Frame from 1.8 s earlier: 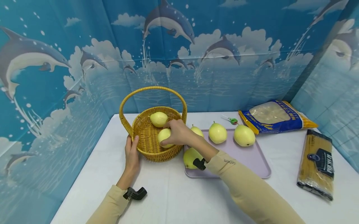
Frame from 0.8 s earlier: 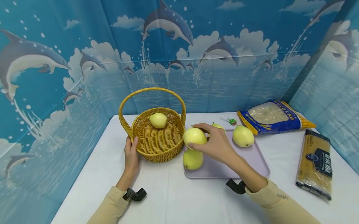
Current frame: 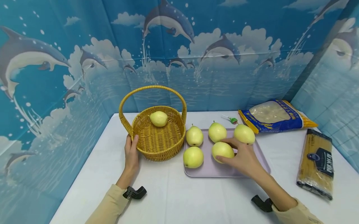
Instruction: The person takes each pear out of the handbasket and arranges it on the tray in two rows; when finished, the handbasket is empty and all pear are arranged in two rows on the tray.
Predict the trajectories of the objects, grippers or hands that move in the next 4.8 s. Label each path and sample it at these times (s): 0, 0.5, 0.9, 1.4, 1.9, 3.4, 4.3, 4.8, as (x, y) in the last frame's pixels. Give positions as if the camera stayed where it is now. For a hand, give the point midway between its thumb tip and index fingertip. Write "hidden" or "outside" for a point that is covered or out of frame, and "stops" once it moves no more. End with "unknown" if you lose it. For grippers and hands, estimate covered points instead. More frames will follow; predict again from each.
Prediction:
right hand: (224, 148) (226, 151) (229, 153) (226, 152) (227, 155) (227, 153) (230, 151) (225, 138)

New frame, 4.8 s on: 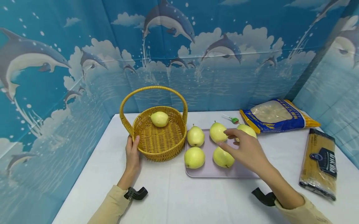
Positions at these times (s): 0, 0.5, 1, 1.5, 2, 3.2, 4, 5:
yellow-green pear: (160, 119) (160, 119) (160, 119) (160, 120) (160, 119) (159, 125) (163, 122) (180, 128)
right hand: (226, 138) (196, 130) (176, 125) (169, 115) (168, 111) (165, 123) (167, 119) (187, 123)

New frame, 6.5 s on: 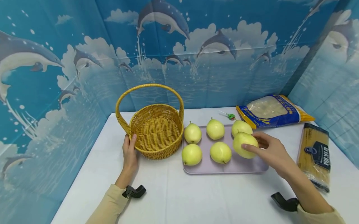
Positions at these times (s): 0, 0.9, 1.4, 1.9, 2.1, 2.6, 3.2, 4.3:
yellow-green pear: (245, 145) (250, 152) (252, 156) (244, 156) (243, 156) (253, 155) (244, 155) (252, 155)
right hand: (252, 139) (255, 147) (256, 150) (253, 148) (250, 149) (255, 149) (249, 150) (259, 140)

